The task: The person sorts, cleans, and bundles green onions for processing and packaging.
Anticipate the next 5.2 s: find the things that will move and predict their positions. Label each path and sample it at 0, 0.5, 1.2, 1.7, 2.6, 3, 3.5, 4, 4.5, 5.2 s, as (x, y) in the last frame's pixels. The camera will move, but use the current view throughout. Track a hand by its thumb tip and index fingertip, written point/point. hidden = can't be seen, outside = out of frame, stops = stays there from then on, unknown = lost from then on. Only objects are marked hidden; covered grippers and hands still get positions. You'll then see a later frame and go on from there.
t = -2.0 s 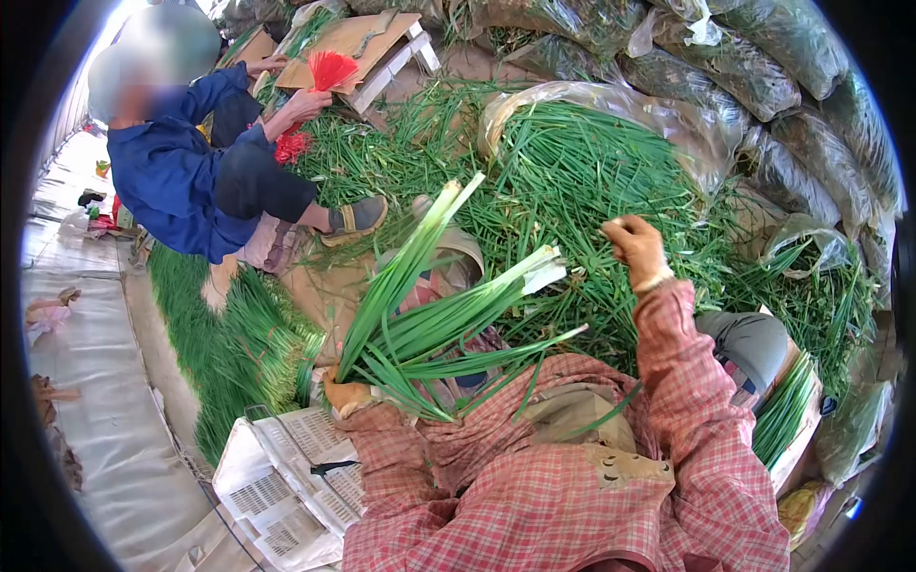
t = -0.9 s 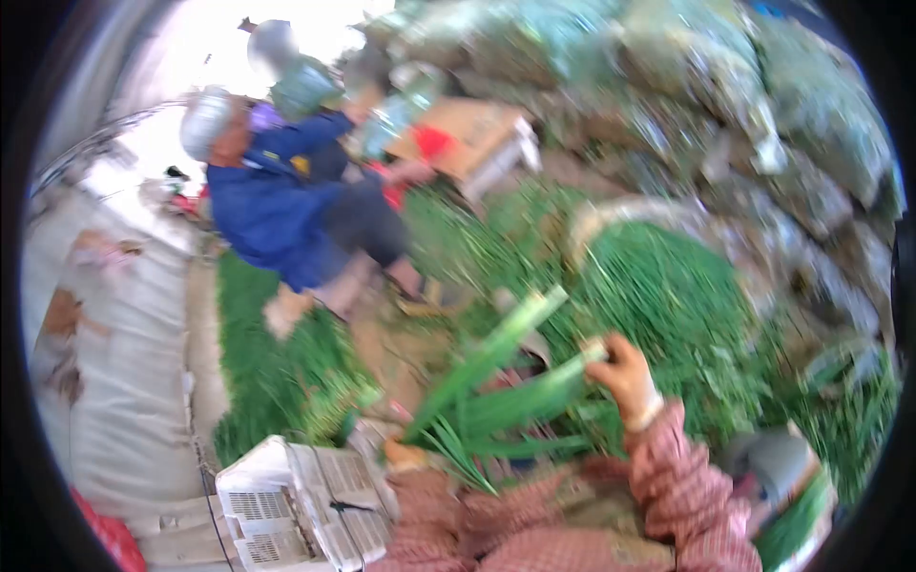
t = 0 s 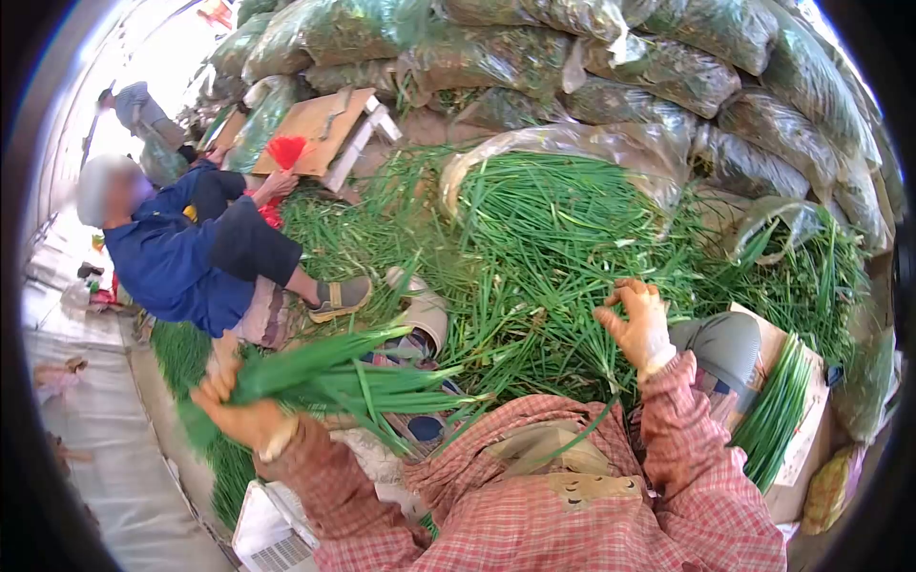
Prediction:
bunch of green onions: (322, 375) (553, 294) (643, 306) (617, 344) (668, 358) (595, 372) (572, 371) (571, 393) (592, 408) (409, 239)
left hand: (190, 392)/(217, 402) (586, 427)/(581, 405) (377, 277)/(384, 270) (533, 297)/(527, 298) (484, 307)/(466, 263) (561, 317)/(604, 284) (549, 307)/(552, 311) (514, 323)/(522, 305) (550, 357)/(575, 317) (376, 213)/(379, 204)
right hand: (602, 309)/(618, 296) (597, 230)/(520, 230) (669, 399)/(641, 375) (637, 444)/(618, 420) (682, 452)/(666, 428) (607, 457)/(587, 433) (559, 405)/(576, 357) (856, 368)/(844, 363) (504, 267)/(474, 223) (626, 330)/(612, 315)

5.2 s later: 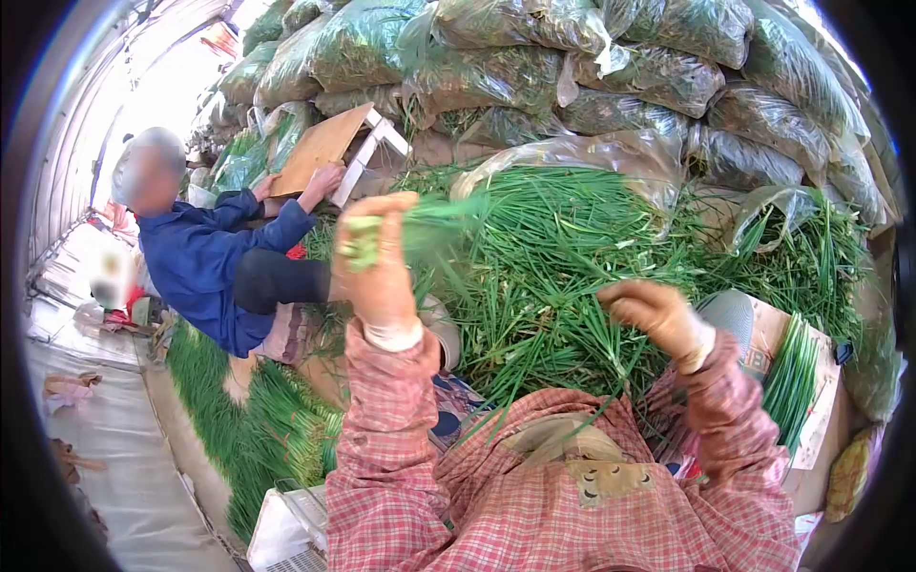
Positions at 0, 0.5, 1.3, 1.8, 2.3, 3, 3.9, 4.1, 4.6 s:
bunch of green onions: (422, 229) (611, 254) (581, 238) (772, 486) (775, 415) hidden hidden hidden hidden
thick bunch of green onions: hidden hidden hidden hidden hidden hidden (510, 187) (506, 183) (520, 207)
large clear plastic bag: (587, 153) (587, 153) (587, 153) (587, 153) (587, 153) (587, 153) (508, 158) (509, 158) (523, 169)
left hand: (396, 208)/(398, 201) (582, 459)/(610, 442) (593, 342)/(604, 338) (779, 454)/(786, 447) (568, 272)/(564, 265) (473, 206)/(465, 192) (454, 173)/(445, 176) (448, 173)/(442, 178) (460, 218)/(456, 222)
right hand: (618, 306)/(606, 297) (597, 319)/(573, 280) (624, 360)/(600, 331) (772, 485)/(787, 452) (798, 376)/(820, 376) (525, 185)/(523, 168) (525, 193)/(519, 171) (524, 192)/(519, 172) (543, 214)/(536, 197)

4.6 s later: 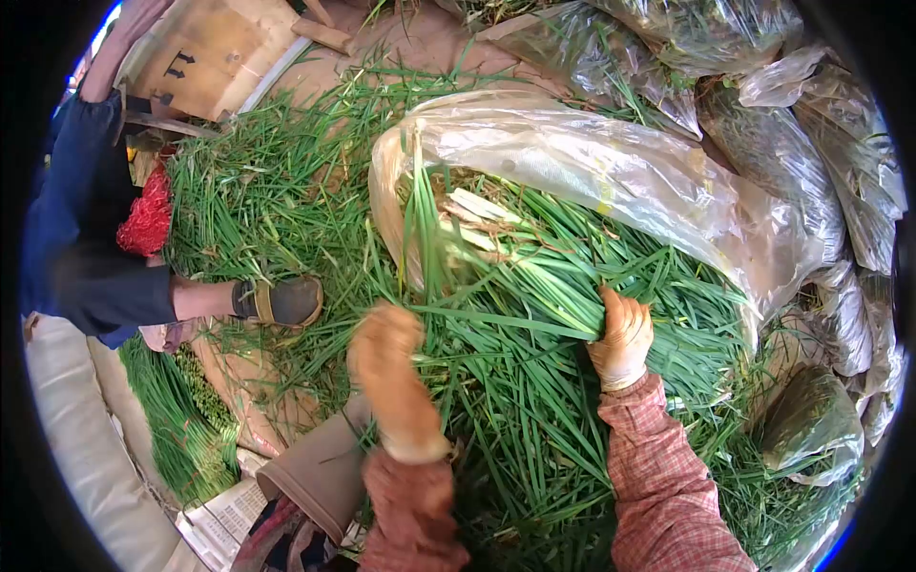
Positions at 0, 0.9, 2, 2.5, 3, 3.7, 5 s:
thick bunch of green onions: (558, 279) (487, 312) (732, 338) (812, 373) hidden outside outside
large clear plastic bag: (601, 164) (601, 164) (608, 155) (644, 150) stops
left hand: (397, 328)/(390, 303) (458, 311)/(454, 277) (396, 157)/(386, 151) (809, 406)/(829, 341) unknown
right hand: (598, 320)/(605, 286) (462, 293)/(498, 228) (745, 315)/(728, 227) (769, 419)/(819, 298) unknown

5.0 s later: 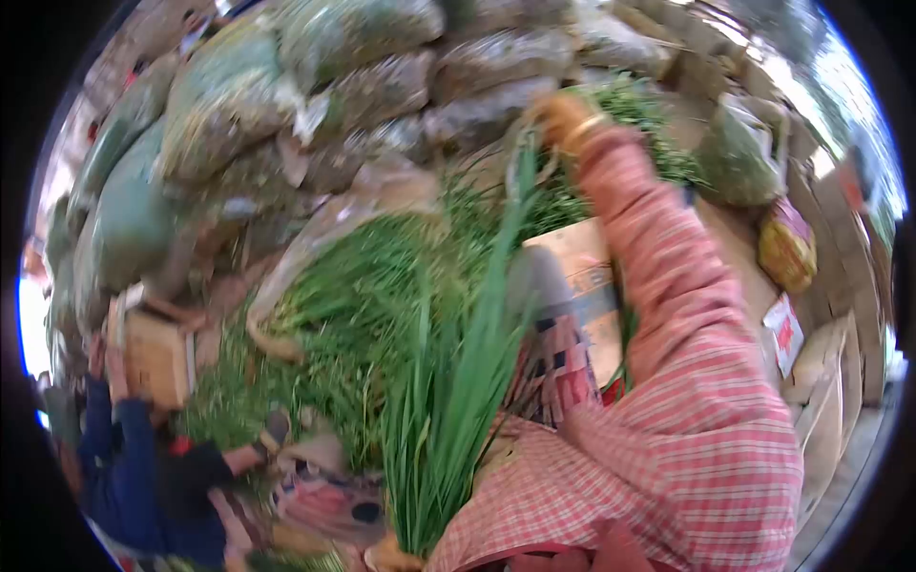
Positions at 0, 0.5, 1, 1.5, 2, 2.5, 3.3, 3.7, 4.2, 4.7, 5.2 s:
thick bunch of green onions: (429, 429) (301, 411) (240, 271) (266, 376) (277, 386) (369, 328) (353, 390) (360, 479) (291, 509) (224, 518) (269, 485)
left hand: (402, 524)/(408, 490) (348, 495)/(365, 452) (343, 357)/(274, 345) (215, 396)/(210, 351) (203, 381)/(237, 371) (277, 338)/(246, 299) (296, 453)/(254, 416) (293, 521)/(309, 494) (210, 546)/(245, 542) unknown
right hand: (530, 122)/(526, 123) (500, 147)/(504, 122) (268, 351)/(257, 318) (328, 406)/(297, 391) (376, 405)/(351, 395) (427, 263)/(411, 228) (375, 397)/(359, 375) (368, 431)/(364, 394) (385, 392)/(386, 384) (454, 354)/(454, 337) (284, 449)/(263, 455)

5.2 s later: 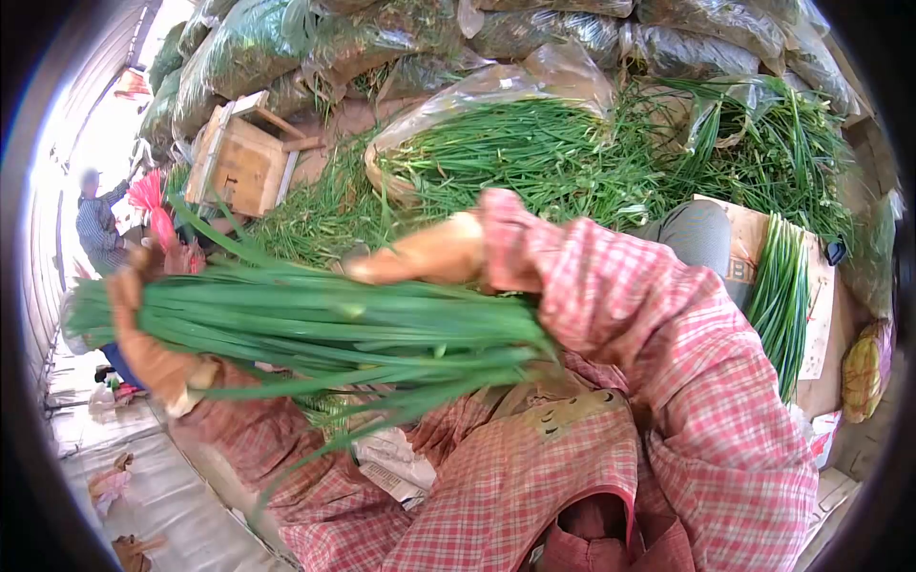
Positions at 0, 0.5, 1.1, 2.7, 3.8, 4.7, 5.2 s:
thick bunch of green onions: (329, 329) (397, 334) (401, 343) (398, 347) (412, 357) stops
left hand: (118, 282)/(135, 271) (283, 403)/(292, 387) (322, 424)/(322, 426) (310, 436)/(313, 419) (331, 445)/(334, 429) (338, 447)/(347, 434) (336, 452)/(341, 441)
right hand: (385, 298)/(343, 293) (477, 280)/(467, 274) (479, 309)/(450, 264) (517, 187)/(515, 160) (592, 131)/(594, 125) (454, 238)/(440, 210) (430, 385)/(427, 379)

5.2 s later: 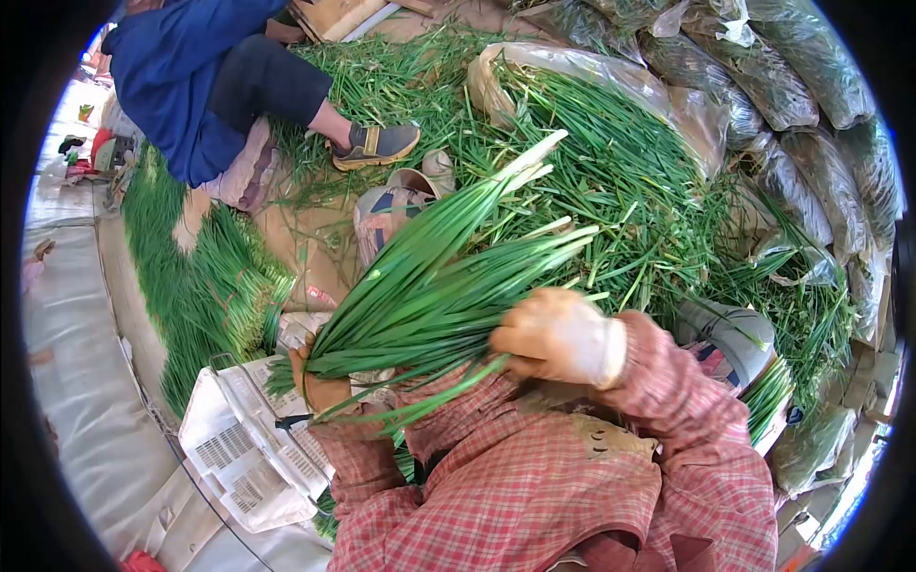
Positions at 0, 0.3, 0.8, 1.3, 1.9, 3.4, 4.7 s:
thick bunch of green onions: (429, 286) (450, 286) (444, 278) (448, 281) (443, 273) (443, 294) (445, 296)
left hand: (288, 352)/(303, 343) (305, 343)/(318, 340) (316, 352)/(334, 338) (328, 349)/(350, 334) (334, 350)/(357, 336) (304, 350)/(320, 353) (280, 338)/(301, 351)
right hand: (515, 354)/(516, 344) (684, 244)/(686, 241) (503, 143)/(500, 150) (719, 158)/(725, 156) (525, 269)/(515, 292) (527, 279)/(547, 269) (624, 151)/(615, 151)

